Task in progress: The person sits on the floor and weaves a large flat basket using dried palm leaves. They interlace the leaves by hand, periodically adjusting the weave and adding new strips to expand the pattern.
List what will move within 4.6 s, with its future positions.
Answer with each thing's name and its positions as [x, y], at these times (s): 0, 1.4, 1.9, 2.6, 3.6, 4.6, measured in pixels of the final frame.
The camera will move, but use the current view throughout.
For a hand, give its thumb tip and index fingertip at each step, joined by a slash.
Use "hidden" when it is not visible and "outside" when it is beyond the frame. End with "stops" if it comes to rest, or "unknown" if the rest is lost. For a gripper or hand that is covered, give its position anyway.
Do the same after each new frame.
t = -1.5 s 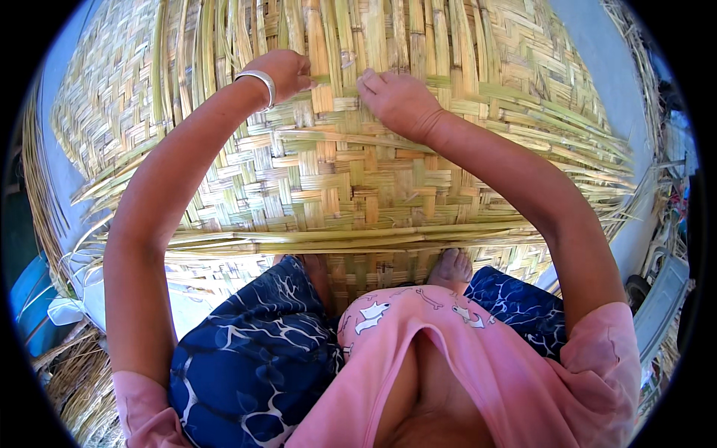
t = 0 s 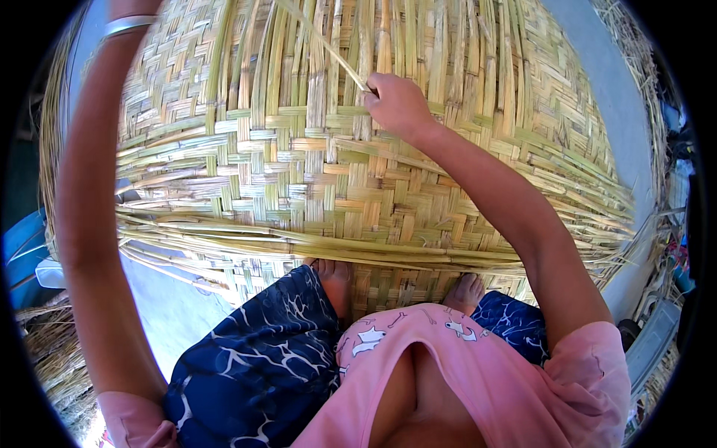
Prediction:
thin green palm strip: [339, 60] [373, 67] [353, 87] [316, 95] [327, 100] [315, 103]
right hand: [369, 96]/[375, 96] [377, 96]/[386, 103] [363, 102]/[367, 98] [385, 119]/[371, 104] [378, 126]/[364, 103] [416, 163]/[417, 164]

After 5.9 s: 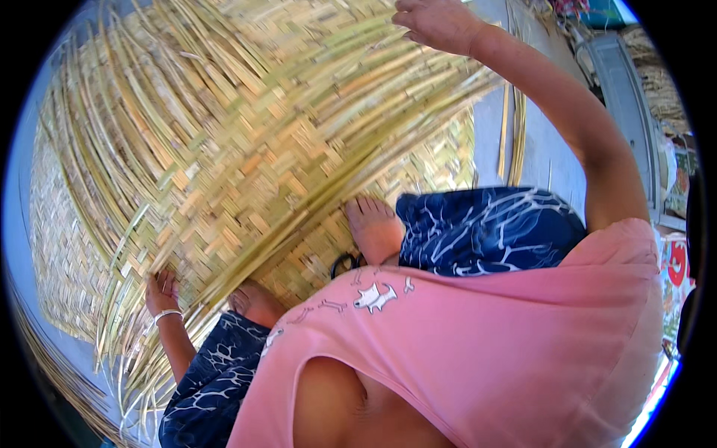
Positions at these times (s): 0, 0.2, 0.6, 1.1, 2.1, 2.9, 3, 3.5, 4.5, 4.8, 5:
bundle of long palm strips: [289, 230] [289, 230] [308, 194] [284, 186] [277, 158] [277, 158] [277, 158] [277, 158] [277, 158] [277, 158] [277, 194]
long yellow-green palm strip: hidden hidden hidden hidden [402, 111] [429, 90] [444, 80] [501, 56] hidden hidden hidden
left hand: [149, 273]/[157, 270] [201, 271]/[199, 267] [269, 266]/[253, 242] [223, 243]/[220, 234] [208, 241]/[197, 218] [211, 208]/[207, 194] [212, 196]/[208, 183] [211, 183]/[203, 169] [163, 174]/[151, 159] [201, 283]/[178, 262] [210, 285]/[189, 265]
right hand: [403, 38]/[400, 28] [401, 122]/[397, 118] [366, 177]/[344, 159] [363, 142]/[364, 133] [459, 78]/[459, 76] [490, 54]/[489, 55] [510, 48]/[507, 46] [584, 49]/[579, 42] [541, 35]/[544, 27] [438, 106]/[421, 82] [352, 208]/[319, 183]

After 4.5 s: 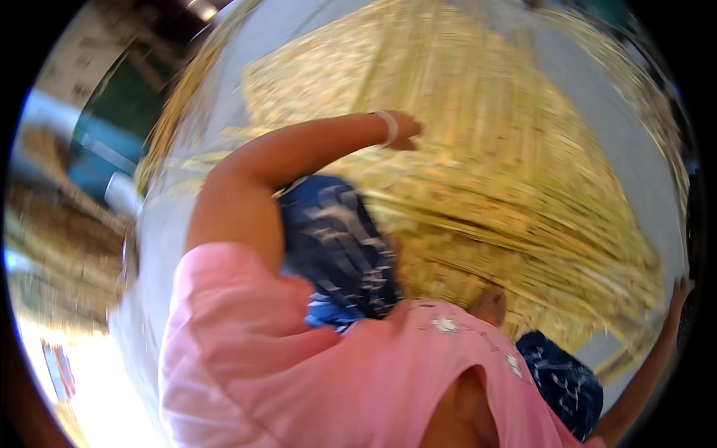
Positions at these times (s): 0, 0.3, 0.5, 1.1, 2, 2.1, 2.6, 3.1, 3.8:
bundle of long palm strips: [470, 227] [470, 227] [436, 242] [441, 162] [427, 194] [428, 200] [440, 210] [416, 203] [432, 217]
long golden palm strip: [415, 264] [415, 264] [415, 264] [415, 264] [415, 264] [415, 264] [339, 244] [340, 227] [347, 234]
left hand: [412, 149]/[412, 134] [348, 223]/[351, 197] [348, 232]/[353, 208] [341, 144]/[337, 144] [254, 195]/[256, 196] [254, 192]/[254, 196] [247, 187]/[251, 190] [271, 171]/[270, 172] [232, 181]/[234, 183]
right hand: [677, 280]/[683, 274] [577, 264]/[579, 243] [494, 264]/[492, 236] [410, 210]/[417, 200] [420, 222]/[424, 225] [421, 226]/[426, 228] [428, 228]/[433, 228] [432, 236]/[436, 233] [436, 245]/[441, 234]

